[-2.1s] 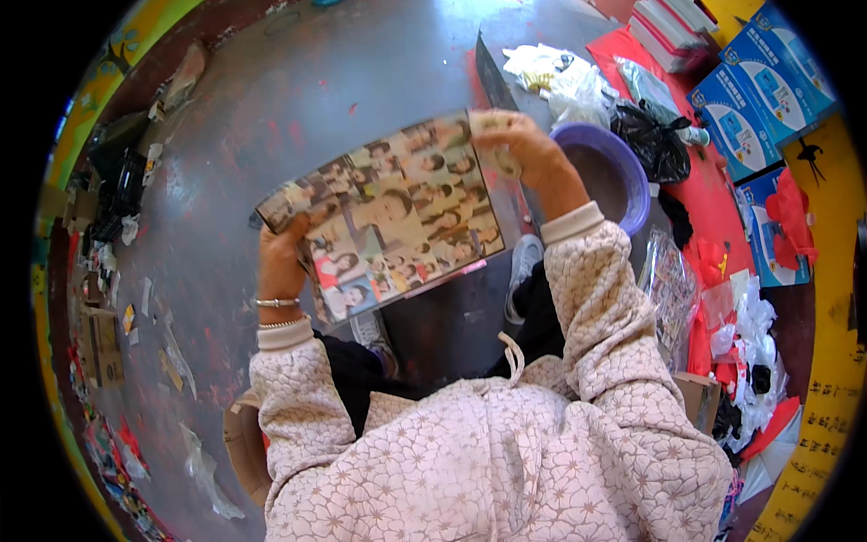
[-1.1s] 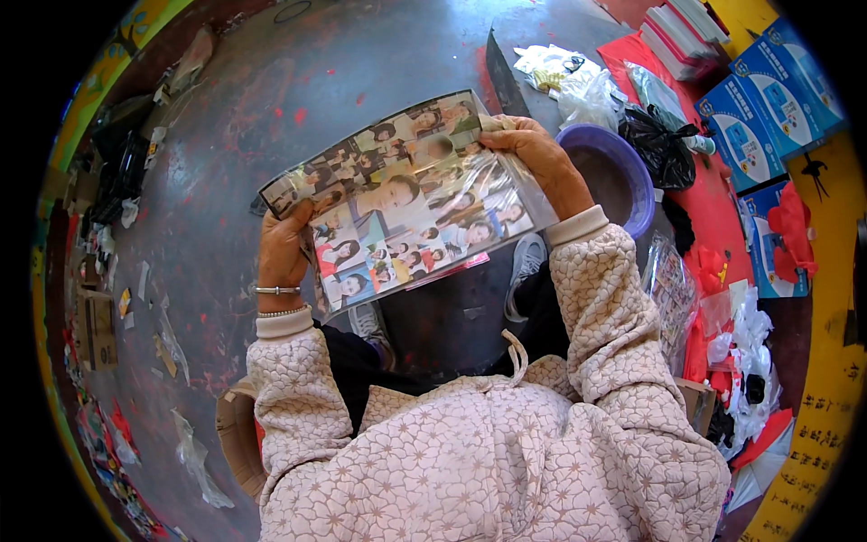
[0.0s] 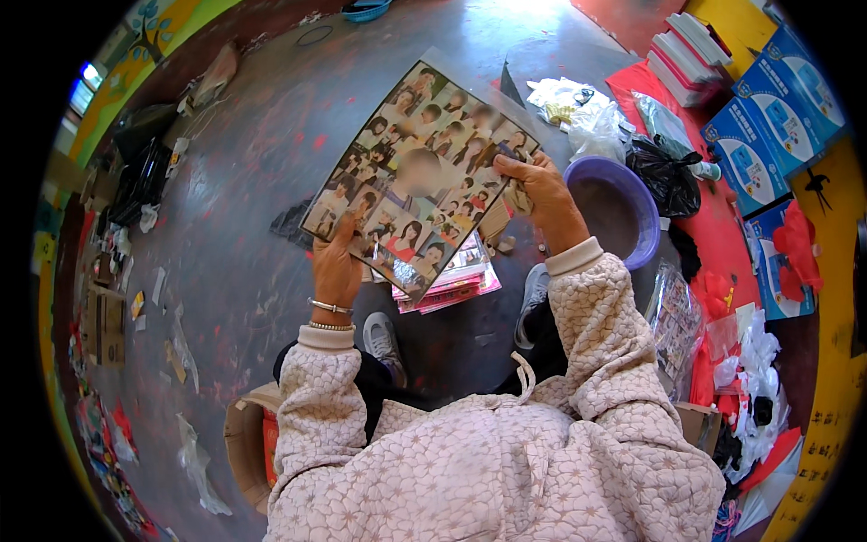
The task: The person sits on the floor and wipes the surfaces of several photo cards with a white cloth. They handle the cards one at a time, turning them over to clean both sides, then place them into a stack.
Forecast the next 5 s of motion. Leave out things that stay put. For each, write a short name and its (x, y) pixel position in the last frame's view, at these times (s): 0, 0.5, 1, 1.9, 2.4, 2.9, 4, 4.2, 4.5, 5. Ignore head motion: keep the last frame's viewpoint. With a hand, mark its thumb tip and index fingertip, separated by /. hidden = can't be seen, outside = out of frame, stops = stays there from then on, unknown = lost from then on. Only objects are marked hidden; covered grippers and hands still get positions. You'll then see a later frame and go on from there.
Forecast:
photo collage card with yellow back in clear sleeve: (417, 176) (436, 187) (433, 247) (417, 196) (452, 163) (394, 200) (386, 261) (382, 265) (418, 231) (426, 259)
white cloth: (519, 190) (525, 188) (506, 204) (474, 231) (483, 209) (472, 226) (444, 249) (468, 228) (408, 274) (439, 268)
left hand: (346, 216)/(348, 202) (331, 214)/(334, 190) (366, 205)/(382, 191) (428, 229)/(442, 207) (397, 232)/(399, 211) (385, 223)/(394, 208) (411, 291)/(426, 287) (402, 294)/(415, 291) (432, 293)/(436, 286) (425, 308)/(427, 309)
right hand: (498, 159)/(496, 154) (504, 167)/(499, 158) (477, 216)/(468, 211) (456, 190)/(447, 199) (483, 172)/(463, 153) (464, 186)/(449, 191) (451, 254)/(446, 246) (471, 234)/(469, 224) (410, 271)/(404, 260) (451, 270)/(444, 264)

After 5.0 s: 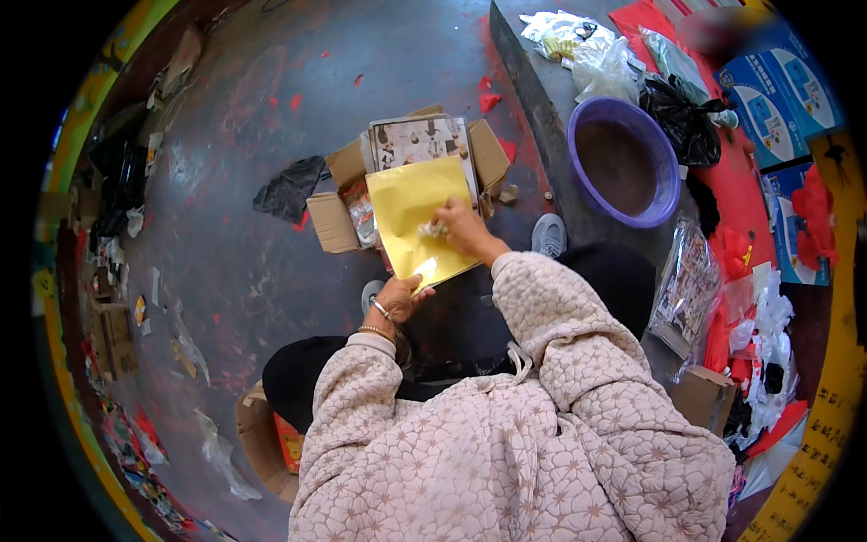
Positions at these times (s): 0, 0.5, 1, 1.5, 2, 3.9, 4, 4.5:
photo collage card with yellow back in clear sleeve: (417, 220) (381, 157) (429, 184) (425, 144) (456, 168) (435, 148) (438, 145) (461, 157)
white cloth: (433, 228) (505, 109) (506, 88) (534, 96) (493, 94) (514, 118) (541, 97) (411, 187)
left hand: (421, 275)/(424, 275) (361, 237)/(368, 236) (373, 257)/(384, 251) (376, 202)/(383, 203) (416, 215)/(421, 208) (404, 194)/(408, 206) (401, 195)/(408, 197) (398, 221)/(411, 207)
right hand: (447, 229)/(439, 223) (518, 102)/(509, 94) (523, 88)/(519, 79) (550, 68)/(522, 62) (514, 56)/(496, 61) (519, 68)/(503, 75) (530, 60)/(522, 65) (396, 206)/(382, 142)

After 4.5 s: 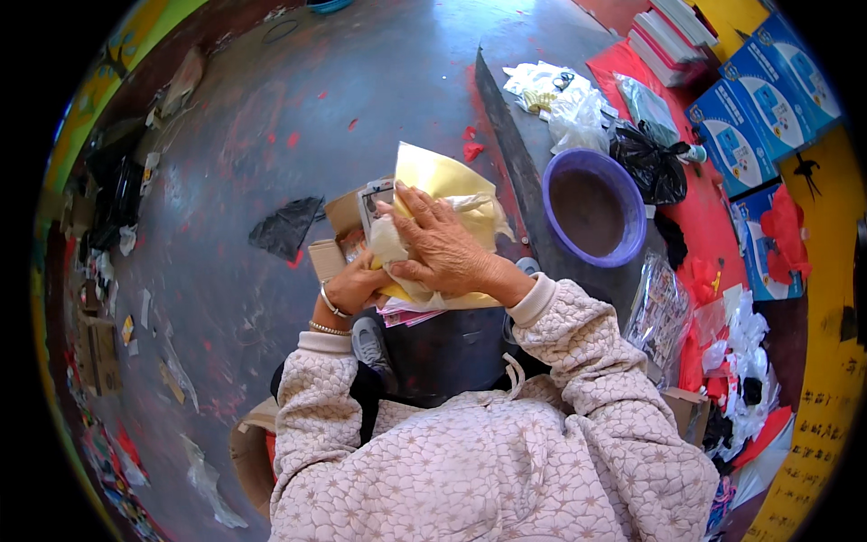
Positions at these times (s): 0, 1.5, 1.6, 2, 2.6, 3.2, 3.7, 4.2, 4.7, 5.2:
photo collage card with yellow back in clear sleeve: (447, 217) (420, 229) (413, 227) (410, 235) (460, 264) (457, 276) (425, 271) (421, 295) (403, 266) (432, 291)
white cloth: (404, 241) (481, 181) (478, 181) (531, 170) (432, 252) (419, 267) (393, 270) (403, 255) (511, 152) (406, 271)
left hand: (394, 273)/(404, 260) (368, 265)/(377, 242) (371, 251)/(377, 235) (369, 244)/(374, 228) (400, 264)/(407, 250) (408, 268)/(418, 250) (383, 273)/(390, 251) (381, 275)/(392, 257) (350, 248)/(364, 233) (381, 299)/(388, 291)
right hand: (395, 261)/(384, 206) (514, 127)/(512, 136) (517, 125)/(516, 133) (572, 105)/(546, 102) (421, 176)/(426, 150) (391, 242)/(400, 219) (381, 255)/(373, 227) (407, 201)/(415, 192) (506, 135)/(500, 136) (393, 303)/(384, 296)

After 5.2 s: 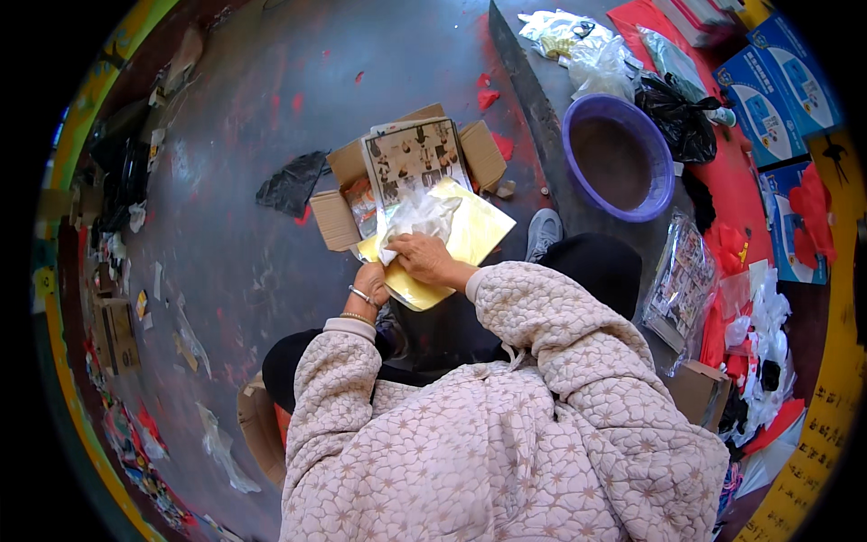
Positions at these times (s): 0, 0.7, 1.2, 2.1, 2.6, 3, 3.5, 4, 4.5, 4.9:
photo collage card with yellow back in clear sleeve: (444, 241) (435, 249) (381, 238) (331, 181) (335, 159) (339, 170) (389, 230) (380, 240) (372, 225) (374, 184)
white cloth: (417, 220) (406, 206) (450, 167) (448, 103) (437, 102) (444, 134) (401, 126) (411, 149) (462, 111) (497, 100)
left hand: (390, 249)/(397, 241) (386, 256)/(390, 249) (330, 243)/(335, 231) (275, 218)/(293, 201) (285, 204)/(302, 190) (290, 207)/(309, 194) (321, 212)/(332, 192) (313, 214)/(325, 194) (287, 220)/(305, 200) (281, 215)/(299, 197)
right hand: (401, 253)/(392, 246) (396, 217)/(387, 213) (468, 171)/(466, 171) (454, 111)/(460, 111) (422, 110)/(427, 111) (464, 91)/(471, 93) (398, 98)/(403, 86) (386, 158)/(398, 132) (477, 118)/(474, 104) (505, 79)/(501, 73)

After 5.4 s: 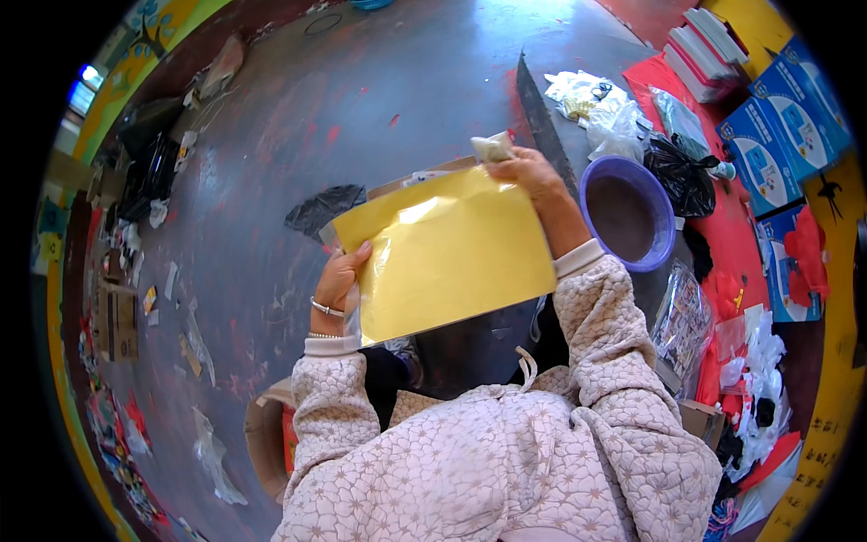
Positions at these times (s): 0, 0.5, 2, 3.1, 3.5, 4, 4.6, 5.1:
photo collage card with yellow back in clear sleeve: (447, 252) (429, 252) (410, 175) (437, 242) (430, 241) (440, 280) (412, 237) (425, 194)
white cloth: (492, 149) (565, 159) (499, 196) (518, 205) (508, 205) (468, 164) (485, 192) (522, 217)
left hand: (367, 242)/(378, 233) (361, 246)/(375, 238) (348, 223)/(370, 206) (318, 233)/(379, 225) (387, 257)/(392, 229) (392, 268)/(400, 241) (368, 246)/(380, 223) (359, 230)/(358, 216)
right hand: (489, 161)/(484, 158) (569, 122)/(565, 127) (489, 173)/(473, 161) (495, 191)/(481, 178) (488, 187)/(479, 179) (489, 165)/(486, 146) (491, 194)/(484, 143) (489, 184)/(485, 179)

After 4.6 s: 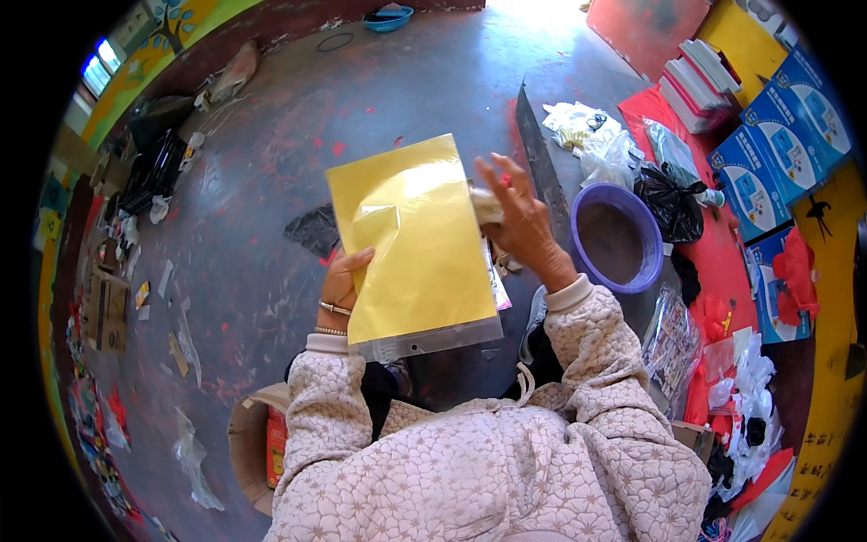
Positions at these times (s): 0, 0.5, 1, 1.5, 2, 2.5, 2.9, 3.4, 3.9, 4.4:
photo collage card with yellow back in clear sleeve: (413, 247) (428, 207) (418, 240) (416, 242) (438, 260) (437, 270) (420, 251) (424, 253) (421, 257) (428, 245)
white cloth: (485, 206) (517, 234) (490, 246) (487, 251) (420, 241) (559, 155) (389, 260) (514, 206) (487, 224) (497, 209)
left hand: (370, 251)/(383, 231) (363, 236)/(362, 225) (369, 254)/(375, 229) (387, 265)/(391, 246) (406, 274)/(410, 252) (400, 277)/(403, 254) (381, 255)/(388, 235) (369, 260)/(370, 229) (373, 248)/(388, 229) (399, 261)/(402, 232)
right hand: (490, 210)/(487, 161) (489, 200)/(485, 197) (470, 229)/(470, 233) (469, 229)/(470, 233) (430, 223)/(422, 207) (551, 142)/(558, 134) (406, 270)/(389, 259) (521, 173)/(508, 175) (473, 207)/(473, 201) (487, 185)/(490, 186)

